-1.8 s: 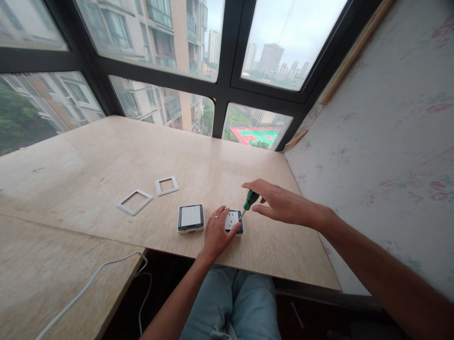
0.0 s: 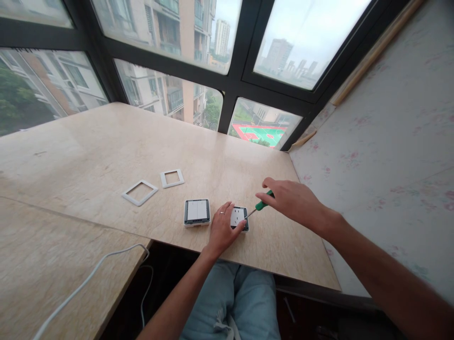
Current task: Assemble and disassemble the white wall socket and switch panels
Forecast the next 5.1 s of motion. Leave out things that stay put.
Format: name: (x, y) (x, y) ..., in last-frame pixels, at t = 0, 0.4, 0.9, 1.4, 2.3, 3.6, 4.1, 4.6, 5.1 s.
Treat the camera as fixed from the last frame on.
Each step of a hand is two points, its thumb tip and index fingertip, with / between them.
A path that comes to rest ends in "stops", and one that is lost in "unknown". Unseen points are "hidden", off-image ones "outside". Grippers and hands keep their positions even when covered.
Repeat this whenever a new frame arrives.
green-handled screwdriver: (260, 205) (259, 203) (250, 198) (240, 202) (235, 204) (241, 204) (238, 203) (239, 201) (242, 203)
right hand: (260, 195)/(266, 191) (259, 193)/(266, 192) (252, 190)/(256, 188) (242, 193)/(246, 194) (240, 204)/(228, 200) (234, 192)/(249, 190) (236, 192)/(245, 188) (238, 189)/(248, 187) (240, 190)/(249, 188)

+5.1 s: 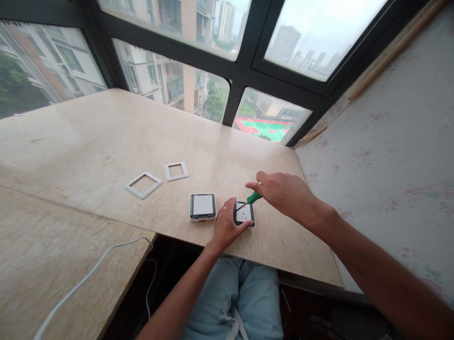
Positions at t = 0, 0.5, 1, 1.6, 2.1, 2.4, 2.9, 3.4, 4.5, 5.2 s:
green-handled screwdriver: (251, 199) (250, 198) (249, 198) (252, 193) (251, 198) (248, 201) (266, 182) (256, 194) stops
white socket module with dark frame: (244, 213) (244, 213) (244, 213) (244, 213) (244, 213) (244, 213) (244, 213) (244, 213) (245, 215) (246, 202)
left hand: (249, 221)/(236, 198) (249, 221)/(237, 198) (249, 220)/(237, 198) (250, 220)/(237, 198) (249, 220)/(237, 198) (249, 221)/(236, 198) (254, 227)/(238, 196) (251, 227)/(241, 198) (253, 223)/(246, 205) (247, 196)/(245, 199)
right hand: (250, 186)/(259, 185) (254, 189)/(253, 184) (257, 197)/(242, 185) (247, 200)/(241, 180) (248, 189)/(256, 183) (255, 200)/(246, 196) (277, 181)/(280, 182) (260, 199)/(265, 198) (259, 204)/(260, 200) (260, 204)/(260, 200)

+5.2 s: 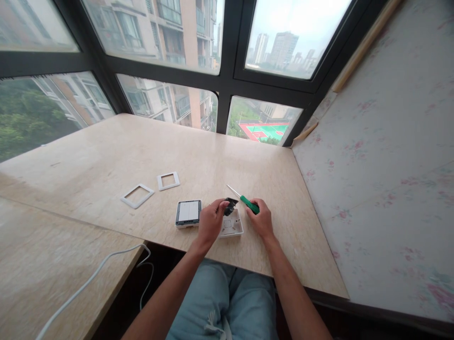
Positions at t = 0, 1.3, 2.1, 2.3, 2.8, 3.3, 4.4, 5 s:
white socket module with dark frame: (228, 206) (165, 188) (161, 195) (160, 196) (160, 197) (159, 198) (156, 188) (153, 185)
left hand: (228, 200)/(229, 204) (163, 180)/(166, 177) (153, 188)/(161, 186) (153, 190)/(159, 188) (154, 191)/(156, 188) (154, 191)/(155, 189) (160, 188)/(157, 179) (157, 190)/(151, 181)

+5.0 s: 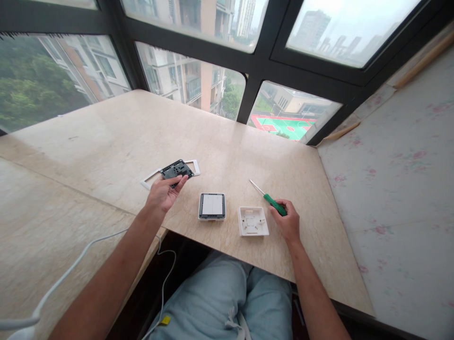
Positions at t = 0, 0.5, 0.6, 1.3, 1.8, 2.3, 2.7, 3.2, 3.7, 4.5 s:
white socket module with dark frame: (177, 172) (174, 173) (173, 173) (173, 172) (172, 172) (171, 174) (172, 172) (172, 173) (172, 173) (198, 183)
left hand: (181, 178)/(175, 167) (176, 180)/(170, 172) (176, 180)/(170, 173) (178, 180)/(169, 174) (176, 181)/(168, 175) (177, 180)/(169, 172) (176, 178)/(171, 169) (177, 178)/(170, 171) (175, 177)/(167, 170) (195, 188)/(204, 183)

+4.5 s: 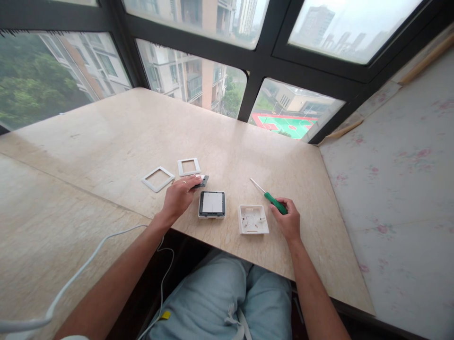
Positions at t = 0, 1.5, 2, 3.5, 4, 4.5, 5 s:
green-handled screwdriver: (268, 196) hidden (268, 197) (268, 196) (271, 198) (288, 204) (290, 207)
white socket module with dark frame: (199, 181) (186, 179) stops
white switch panel in its box: (212, 204) (212, 204) (212, 204) (225, 215) stops
left hand: (195, 186)/(204, 181) (190, 189)/(197, 186) (196, 188)/(199, 180) (225, 230)/(232, 201) (229, 229)/(230, 200) (230, 230)/(226, 195) (231, 230)/(226, 196)

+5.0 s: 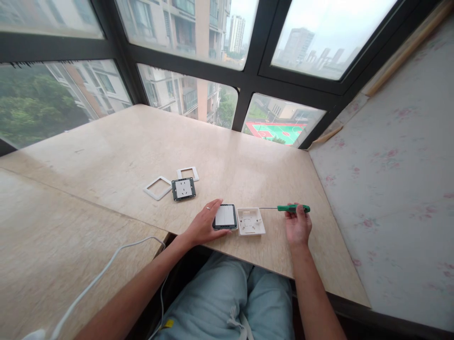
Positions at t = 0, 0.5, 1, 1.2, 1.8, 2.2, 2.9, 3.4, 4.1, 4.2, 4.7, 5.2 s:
green-handled screwdriver: (284, 208) (285, 209) (290, 205) (282, 207) (283, 223) (259, 219) (261, 219) (268, 232) (264, 223) (262, 223) (264, 224) (261, 227)
left hand: (230, 232)/(224, 200) (229, 232)/(224, 200) (227, 235)/(225, 201) (227, 237)/(227, 203) (228, 237)/(229, 205) (228, 237)/(229, 205) (229, 239)/(229, 209) (228, 236)/(229, 210) (237, 236)/(234, 212) (237, 235)/(235, 211) (240, 229)/(236, 209) (237, 226)/(235, 209)
right hand: (300, 206)/(298, 206) (302, 207)/(298, 207) (310, 209)/(304, 208) (301, 209)/(298, 204) (320, 219)/(313, 208) (276, 213)/(273, 209) (274, 212)/(274, 212) (276, 232)/(275, 232) (268, 216)/(273, 233) (266, 219)/(268, 230) (270, 227)/(264, 222) (265, 230)/(260, 227)

